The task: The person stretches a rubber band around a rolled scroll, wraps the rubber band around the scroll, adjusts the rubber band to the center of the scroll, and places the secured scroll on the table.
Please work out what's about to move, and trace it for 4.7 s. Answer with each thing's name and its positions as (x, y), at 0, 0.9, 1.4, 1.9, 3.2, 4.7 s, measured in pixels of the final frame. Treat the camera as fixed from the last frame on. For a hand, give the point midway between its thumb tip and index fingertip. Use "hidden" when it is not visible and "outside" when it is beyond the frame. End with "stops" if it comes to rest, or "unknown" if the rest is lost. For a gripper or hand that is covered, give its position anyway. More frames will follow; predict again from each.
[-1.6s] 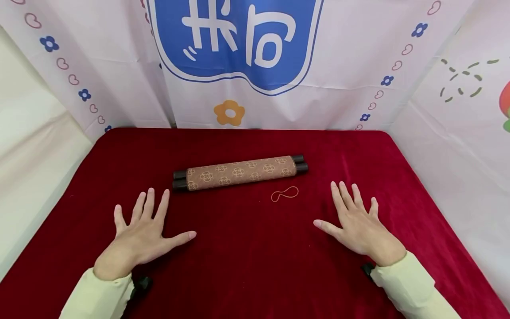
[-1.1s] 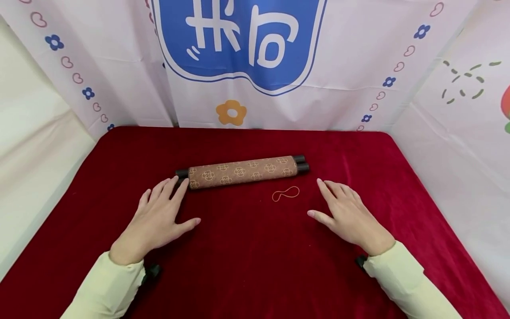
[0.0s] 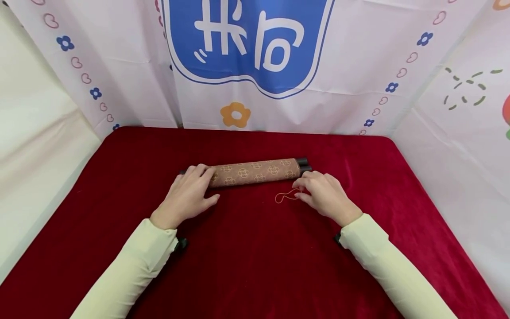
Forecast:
brown patterned rolled scroll: (245, 174) (245, 174) (245, 174) (246, 173) (243, 172) (227, 183)
yellow rubber band: (288, 196) (288, 195) (288, 195) (288, 195) (289, 197) (308, 185)
left hand: (209, 182) (232, 172) (243, 173) (255, 172) (255, 172) (241, 177)
right hand: (287, 192) (288, 190) (288, 191) (288, 190) (293, 189) (304, 180)

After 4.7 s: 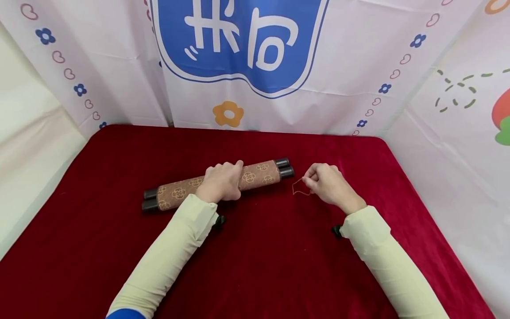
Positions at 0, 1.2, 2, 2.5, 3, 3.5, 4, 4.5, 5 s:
yellow rubber band: (301, 187) (287, 168) (286, 168) (283, 174) (284, 177) (282, 179) hidden hidden hidden
left hand: (233, 178) (233, 188) (232, 183) (232, 184) (234, 186) (236, 188) (234, 186) stops
right hand: (297, 181) (284, 166) (283, 174) (279, 178) (275, 171) (269, 168) (268, 177) (270, 182) (267, 178)

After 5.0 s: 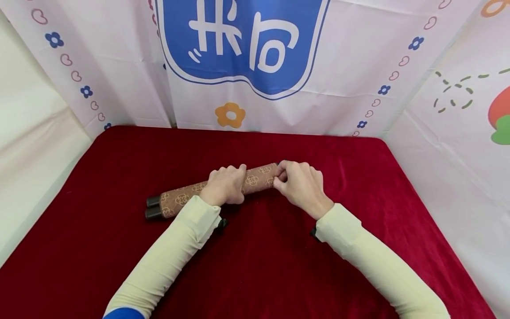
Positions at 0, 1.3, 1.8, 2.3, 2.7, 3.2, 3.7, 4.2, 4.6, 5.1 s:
left hand: (237, 182) (236, 183) (238, 184) (247, 183) (250, 187) (253, 185) (259, 185) (260, 181) (258, 176) (254, 170)
right hand: (269, 177) (270, 183) (270, 187) (272, 186) (272, 188) (271, 191) (270, 196) (273, 193) (275, 194) (281, 201)

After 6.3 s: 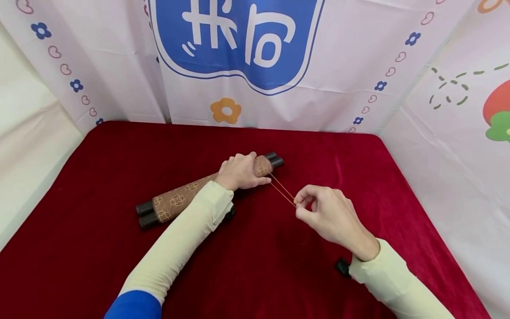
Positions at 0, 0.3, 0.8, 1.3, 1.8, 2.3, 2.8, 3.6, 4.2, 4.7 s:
yellow rubber band: (282, 190) (283, 186) (266, 186) (267, 187) (273, 189) (274, 190) (274, 188) (277, 199) (275, 199) (277, 205)
left hand: (256, 170) (256, 170) (254, 172) (254, 171) (250, 172) (256, 180) (258, 181) (259, 176) stops
right hand: (292, 208) (291, 202) (261, 201) (261, 200) (274, 203) (277, 206) (276, 208) (274, 231) stops

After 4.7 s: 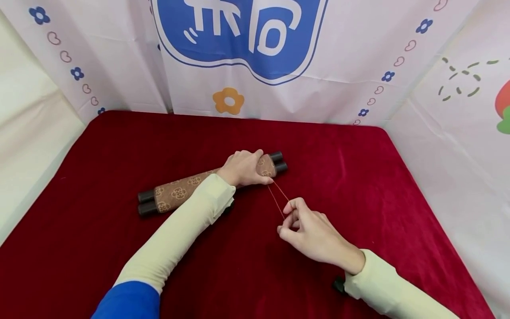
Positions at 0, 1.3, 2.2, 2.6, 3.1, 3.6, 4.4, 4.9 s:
yellow rubber band: (279, 197) (281, 193) (292, 180) (294, 175) (285, 165) (281, 173) hidden hidden
left hand: (261, 168) (259, 172) (261, 176) (262, 179) (264, 186) (268, 188) (268, 178) (266, 171)
right hand: (276, 223) (283, 217) (301, 177) (298, 162) (282, 153) (273, 163) (263, 186) (287, 158)

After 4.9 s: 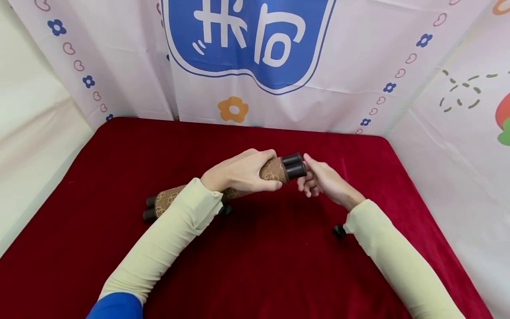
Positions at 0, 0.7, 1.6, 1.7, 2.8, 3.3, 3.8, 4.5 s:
brown patterned rolled scroll: (224, 188) (226, 193) (227, 192) (227, 193) (227, 193) (221, 194) (227, 192) (237, 180)
left hand: (270, 179) (277, 185) (277, 185) (273, 186) (258, 187) (246, 192) (229, 194) (236, 180)
right hand: (290, 166) (285, 169) (286, 169) (286, 169) (284, 169) (281, 172) (285, 168) (300, 165)

